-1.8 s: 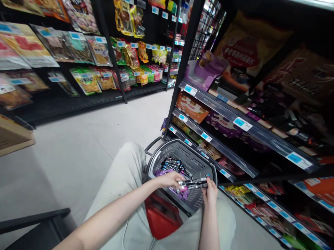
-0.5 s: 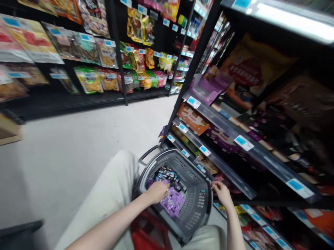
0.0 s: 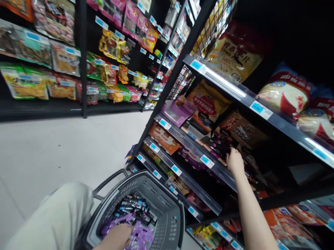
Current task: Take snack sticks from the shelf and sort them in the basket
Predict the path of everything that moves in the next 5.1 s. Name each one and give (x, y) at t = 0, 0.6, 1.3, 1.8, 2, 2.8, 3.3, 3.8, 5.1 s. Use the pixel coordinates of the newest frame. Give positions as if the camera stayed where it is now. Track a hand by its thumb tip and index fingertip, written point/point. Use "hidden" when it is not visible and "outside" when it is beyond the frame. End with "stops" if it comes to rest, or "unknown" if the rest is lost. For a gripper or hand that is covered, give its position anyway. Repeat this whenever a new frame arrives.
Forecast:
bunch of black snack sticks: hidden (221, 138) (155, 215) (151, 229) (150, 231) (152, 227) (154, 238) outside outside
left hand: (128, 238)/(132, 234) (128, 234)/(133, 229) (143, 224)/(148, 201) (141, 232)/(145, 216) (140, 228)/(145, 217) (141, 222)/(144, 209) (136, 248)/(143, 234) outside outside
right hand: (228, 154)/(230, 148) (227, 141)/(228, 139) (166, 218)/(170, 209) (166, 238)/(168, 226) (164, 242)/(165, 229) (167, 229)/(170, 219) (163, 229)/(165, 224) (160, 229)/(154, 232) (160, 228)/(159, 228)

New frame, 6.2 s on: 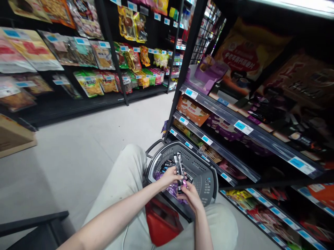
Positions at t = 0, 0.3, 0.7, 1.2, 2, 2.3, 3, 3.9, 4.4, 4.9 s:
bunch of black snack sticks: (180, 172) (178, 169) (186, 171) (189, 173) (217, 166) (263, 122) hidden hidden hidden hidden
bunch of black snack sticks: hidden hidden hidden hidden hidden hidden (269, 104) (190, 173) (192, 181) (189, 176)
left hand: (185, 179)/(184, 172) (179, 166)/(180, 165) (177, 165)/(177, 163) (179, 170)/(180, 165) (172, 179)/(173, 177) (172, 179)/(174, 182) unknown
right hand: (184, 184)/(182, 181) (180, 184)/(179, 183) (198, 179)/(198, 180) (201, 181)/(202, 182) (229, 174)/(228, 173) (276, 128)/(272, 126) (274, 109)/(275, 110) (192, 177)/(195, 179) (204, 185)/(206, 179) (202, 188)/(203, 182)

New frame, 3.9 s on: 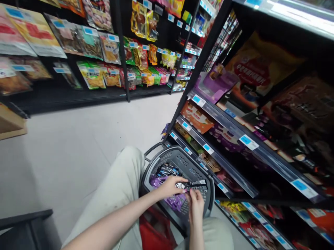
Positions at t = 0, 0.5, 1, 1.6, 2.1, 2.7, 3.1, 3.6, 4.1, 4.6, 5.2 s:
bunch of black snack sticks: (191, 185) (192, 194) (190, 188) (189, 188) (188, 187) (189, 190) (186, 190) (187, 193) (186, 192) (185, 198) (188, 193)
left hand: (185, 192)/(188, 181) (183, 193)/(188, 191) (181, 183)/(183, 176) (179, 178)/(179, 178) (179, 177)/(180, 172) (182, 183)/(183, 173) (181, 187)/(180, 184) (180, 194)/(182, 187) (181, 192)/(180, 190) (180, 194)/(181, 187) (180, 190)/(182, 184)
right hand: (192, 190)/(195, 192) (204, 199)/(206, 192) (202, 202)/(203, 196) (202, 197)/(199, 197) (203, 197)/(203, 201) (197, 200)/(196, 197) (197, 197)/(195, 200) (193, 199)/(192, 197) (193, 198)/(192, 201) (193, 199)/(194, 205) (196, 196)/(197, 194)

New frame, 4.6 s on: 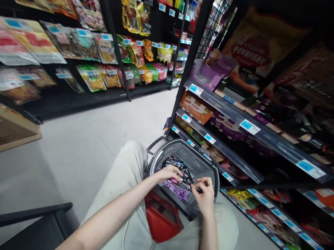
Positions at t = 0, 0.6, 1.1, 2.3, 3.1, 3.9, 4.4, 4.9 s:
bunch of black snack sticks: (187, 184) (189, 180) (182, 193) (187, 197) (192, 176) (187, 173) (182, 171) (198, 180)
left hand: (182, 180)/(183, 175) (182, 177)/(183, 172) (182, 199)/(178, 197) (173, 219)/(192, 202) (181, 166)/(178, 168) (183, 168)/(181, 162) (184, 171)/(184, 163) (174, 157)/(175, 158)
right hand: (194, 184)/(195, 189) (197, 182)/(199, 180) (195, 183)/(195, 180) (201, 178)/(198, 182) (208, 182)/(209, 185) (194, 183)/(196, 180) (184, 180)/(185, 176) (206, 185)/(206, 186)

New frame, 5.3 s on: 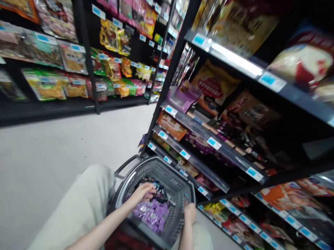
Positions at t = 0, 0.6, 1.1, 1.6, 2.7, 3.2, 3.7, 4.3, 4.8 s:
bunch of black snack sticks: (185, 199) (227, 133) hidden hidden hidden hidden hidden hidden hidden
bunch of black snack sticks: hidden hidden (228, 128) (233, 125) (172, 209) (171, 205) (167, 204) (171, 200) (171, 196)
left hand: (156, 183)/(155, 186) (157, 193)/(159, 193) (157, 194)/(161, 195) (157, 195)/(162, 194) (167, 224)/(175, 214) (161, 207)/(167, 197) (159, 202)/(164, 193) (158, 192)/(160, 189) (159, 187)/(160, 180)
right hand: (187, 200)/(186, 203) (230, 135)/(229, 134) (231, 135)/(231, 135) (241, 126)/(243, 127) (182, 201)/(184, 193) (183, 211)/(185, 199) (181, 210)/(179, 203) (186, 204)/(184, 204) (182, 206)/(184, 197)

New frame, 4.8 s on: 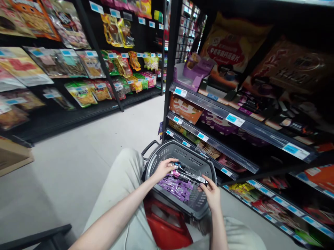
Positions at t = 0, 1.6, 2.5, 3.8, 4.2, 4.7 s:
bunch of black snack sticks: (189, 176) (181, 192) (177, 201) (179, 169) (190, 175) (188, 178)
left hand: (177, 167)/(178, 161) (177, 198)/(182, 193) (184, 197)/(181, 198) (170, 159)/(171, 159) (179, 174)/(177, 174) (178, 178)/(178, 173)
right hand: (202, 184)/(203, 177) (196, 181)/(194, 179) (190, 178)/(187, 183) (188, 183)/(188, 184) (207, 180)/(207, 179) (201, 183)/(203, 180)

